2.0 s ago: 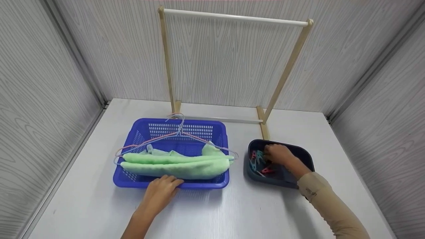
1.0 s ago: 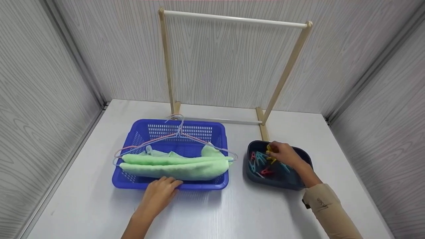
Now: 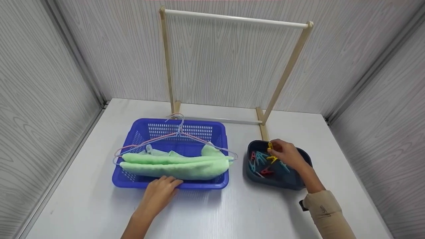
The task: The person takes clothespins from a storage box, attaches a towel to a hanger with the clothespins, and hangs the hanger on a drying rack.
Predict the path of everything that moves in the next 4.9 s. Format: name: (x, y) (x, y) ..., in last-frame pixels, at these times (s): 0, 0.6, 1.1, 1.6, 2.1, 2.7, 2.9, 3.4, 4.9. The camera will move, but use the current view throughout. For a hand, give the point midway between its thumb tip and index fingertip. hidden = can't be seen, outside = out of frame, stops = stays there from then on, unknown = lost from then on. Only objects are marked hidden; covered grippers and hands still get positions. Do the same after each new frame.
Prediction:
yellow clothespin: (270, 145) (270, 145) (266, 144) (260, 143) (257, 145) (257, 146) (257, 145) (260, 145) (263, 147)
blue wire hanger: (179, 133) (179, 133) (179, 133) (179, 133) (179, 133) (179, 133) (179, 133) (175, 127) (169, 127)
left hand: (177, 182) (177, 182) (177, 182) (174, 177) (141, 152) (129, 147) (129, 147) (126, 144) (120, 152)
right hand: (265, 144) (265, 143) (262, 142) (256, 141) (253, 142) (253, 143) (253, 143) (256, 143) (259, 144)

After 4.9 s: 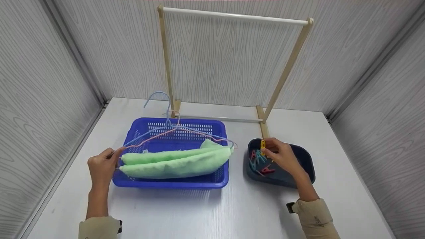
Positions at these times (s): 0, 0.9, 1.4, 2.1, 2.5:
yellow clothespin: (263, 145) (264, 145) (266, 145) (267, 143) (270, 139)
blue wire hanger: (169, 126) (179, 114) (184, 110) (180, 87) (188, 85)
light green towel: (178, 167) (180, 160) (183, 158) (188, 146) (195, 144)
left hand: (119, 152) (128, 144) (130, 140) (126, 128) (133, 123)
right hand: (259, 142) (260, 142) (262, 141) (263, 139) (266, 134)

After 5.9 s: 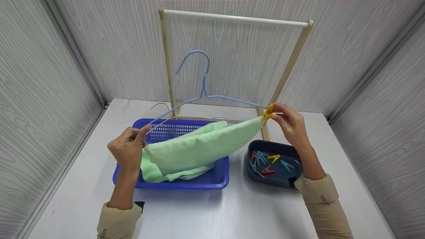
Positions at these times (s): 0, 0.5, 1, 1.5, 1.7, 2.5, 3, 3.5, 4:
yellow clothespin: (268, 113) (267, 115) (266, 116) (266, 117) (266, 116) (265, 114) (265, 113) (266, 106) (269, 102)
blue wire hanger: (204, 96) (204, 96) (206, 98) (204, 97) (204, 96) (203, 95) (205, 94) (206, 87) (208, 81)
light green towel: (201, 147) (201, 148) (201, 148) (201, 149) (201, 148) (201, 147) (202, 147) (204, 141) (206, 139)
left hand: (144, 129) (144, 129) (144, 132) (143, 131) (143, 131) (144, 131) (146, 130) (147, 122) (145, 117)
right hand: (268, 107) (266, 109) (264, 110) (264, 111) (264, 110) (264, 109) (267, 109) (272, 115) (262, 133)

